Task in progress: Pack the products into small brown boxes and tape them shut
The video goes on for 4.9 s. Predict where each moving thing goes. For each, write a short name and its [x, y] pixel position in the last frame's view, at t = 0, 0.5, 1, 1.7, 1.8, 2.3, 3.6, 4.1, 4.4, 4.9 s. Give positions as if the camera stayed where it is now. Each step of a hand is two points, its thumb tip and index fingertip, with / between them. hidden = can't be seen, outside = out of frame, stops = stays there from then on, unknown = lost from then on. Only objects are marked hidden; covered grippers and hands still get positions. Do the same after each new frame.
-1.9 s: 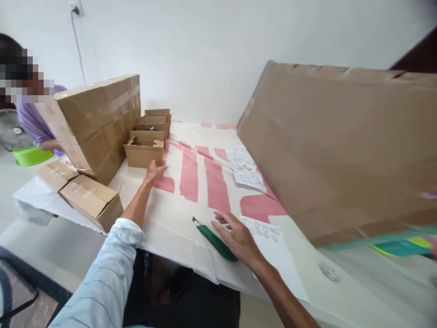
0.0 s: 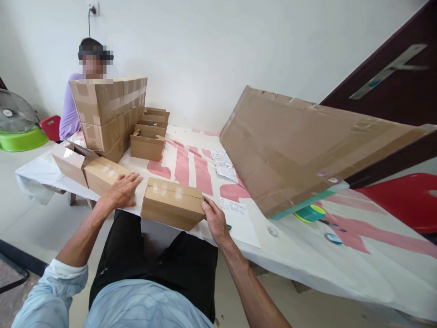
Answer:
left hand: [133, 203]/[146, 179] [159, 218]/[156, 182] [161, 216]/[157, 177] [173, 221]/[166, 180] [174, 221]/[166, 180] [174, 222]/[169, 181] [174, 223]/[177, 195] [178, 226]/[181, 201] [178, 227]/[179, 204] [178, 227]/[173, 208]
right hand: [202, 201]/[198, 196] [215, 207]/[208, 201] [189, 185]/[183, 180] [168, 193]/[173, 197] [168, 191]/[174, 198] [171, 189]/[171, 192] [186, 184]/[178, 183] [179, 192]/[174, 196] stops

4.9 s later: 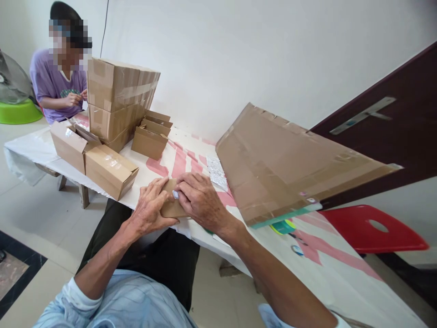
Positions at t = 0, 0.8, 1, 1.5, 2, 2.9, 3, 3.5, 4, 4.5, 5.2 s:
small brown cardboard box: [175, 200] [174, 200] [175, 201] [177, 202] [177, 203] [178, 202] [183, 198] [173, 191] stops
left hand: [174, 222]/[173, 204] [174, 224]/[172, 205] [173, 224]/[172, 205] [173, 224]/[172, 206] [174, 224]/[173, 206] [174, 223]/[172, 206] [171, 221]/[170, 204] [156, 202]/[154, 180] [154, 196]/[153, 176] [153, 197]/[153, 176] unknown
right hand: [181, 190]/[175, 194] [181, 192]/[175, 196] [183, 191]/[174, 192] [178, 190]/[178, 197] [178, 189]/[176, 197] [186, 187]/[179, 195] [200, 179]/[195, 185] [243, 207]/[244, 209] [255, 214]/[250, 214] [236, 210]/[232, 211] [237, 210]/[233, 210]

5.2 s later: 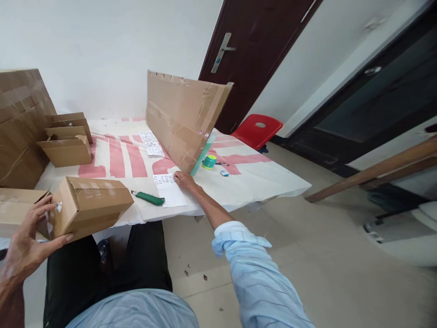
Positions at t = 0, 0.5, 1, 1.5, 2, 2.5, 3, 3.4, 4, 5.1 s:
small brown cardboard box: [91, 207] [91, 207] [92, 207] [95, 212] [95, 216] [84, 220] [94, 220] [95, 223] [97, 223] [99, 221]
green utility knife: [148, 198] [148, 198] [148, 198] hidden hidden hidden hidden [150, 198] [89, 208] [88, 203]
right hand: [176, 178]/[174, 180] [175, 179]/[172, 180] [176, 173]/[171, 174] [83, 203]/[79, 208] [81, 213]/[86, 215] [105, 218]/[98, 212] [139, 207]/[138, 199] [152, 203]/[153, 203] [79, 210]/[89, 214] [80, 202]/[90, 201]

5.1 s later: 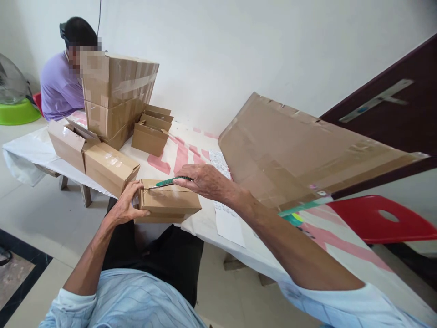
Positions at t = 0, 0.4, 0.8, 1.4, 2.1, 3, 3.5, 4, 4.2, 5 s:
small brown cardboard box: [168, 201] [168, 200] [168, 196] [170, 198] [177, 200] [183, 202] stops
green utility knife: [171, 182] [203, 182] [208, 207] [207, 217] stops
red snack packet: hidden hidden hidden [167, 197] hidden hidden [195, 169] [179, 148] [176, 152] [169, 156]
left hand: [148, 214]/[145, 187] [145, 214]/[146, 181] [143, 212]/[144, 171] [147, 202]/[146, 167] [154, 210]/[155, 173] [156, 213]/[160, 177] [181, 172]/[177, 150] [159, 142]/[154, 147] [152, 143]/[151, 154] [145, 144]/[140, 158]
right hand: [174, 179]/[175, 182] [209, 179]/[209, 184] [211, 207]/[210, 212] [185, 221]/[180, 221] unknown

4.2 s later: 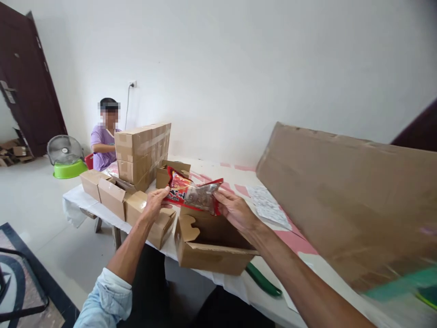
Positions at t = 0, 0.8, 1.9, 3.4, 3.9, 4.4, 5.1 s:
small brown cardboard box: [213, 244] [213, 244] [213, 244] [216, 241] [221, 241] [218, 219] [170, 189]
red snack packet: [193, 193] [189, 197] [195, 198] [173, 188] [174, 189] [195, 191] [195, 191]
left hand: [170, 186]/[172, 196] [165, 188]/[163, 199] [172, 190]/[167, 199] [164, 179]/[163, 179] [170, 183]/[167, 182] [191, 208]/[198, 192] [168, 193]/[171, 191]
right hand: [211, 193]/[207, 192] [205, 195]/[205, 199] [212, 195]/[219, 207] [225, 219]/[226, 220] [230, 218]/[234, 225] [236, 207]/[240, 214] [227, 216]/[223, 212]

